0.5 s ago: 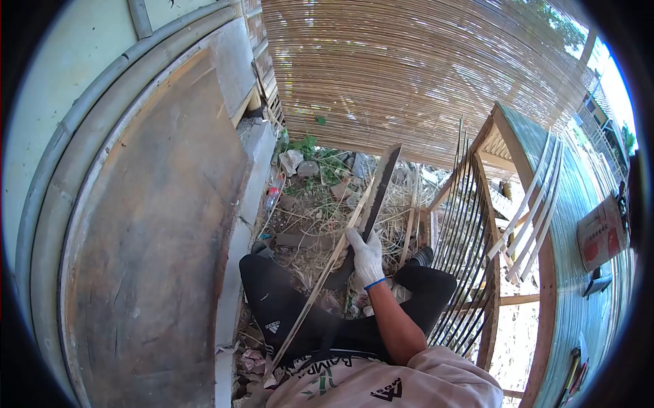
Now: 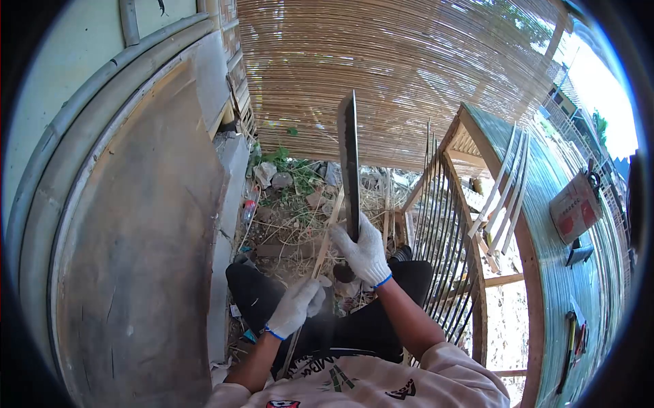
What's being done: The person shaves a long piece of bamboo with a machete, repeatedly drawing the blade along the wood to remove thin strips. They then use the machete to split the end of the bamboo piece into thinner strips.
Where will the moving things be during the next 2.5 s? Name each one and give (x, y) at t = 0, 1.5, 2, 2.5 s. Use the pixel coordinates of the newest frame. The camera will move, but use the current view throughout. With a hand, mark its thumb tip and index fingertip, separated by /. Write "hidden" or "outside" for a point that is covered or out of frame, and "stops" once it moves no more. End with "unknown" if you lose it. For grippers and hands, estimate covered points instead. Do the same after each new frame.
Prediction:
machete with dark steel blade: (350, 178) (305, 195) (327, 177) (285, 233)
long pale bamboo strip: (316, 273) (293, 293) (299, 291) (295, 287)
left hand: (321, 284)/(332, 286) (296, 310)/(301, 318) (296, 316)/(307, 323) (293, 308)/(304, 321)
right hand: (336, 226)/(340, 215) (327, 229)/(321, 201) (348, 209)/(348, 181) (320, 248)/(309, 219)

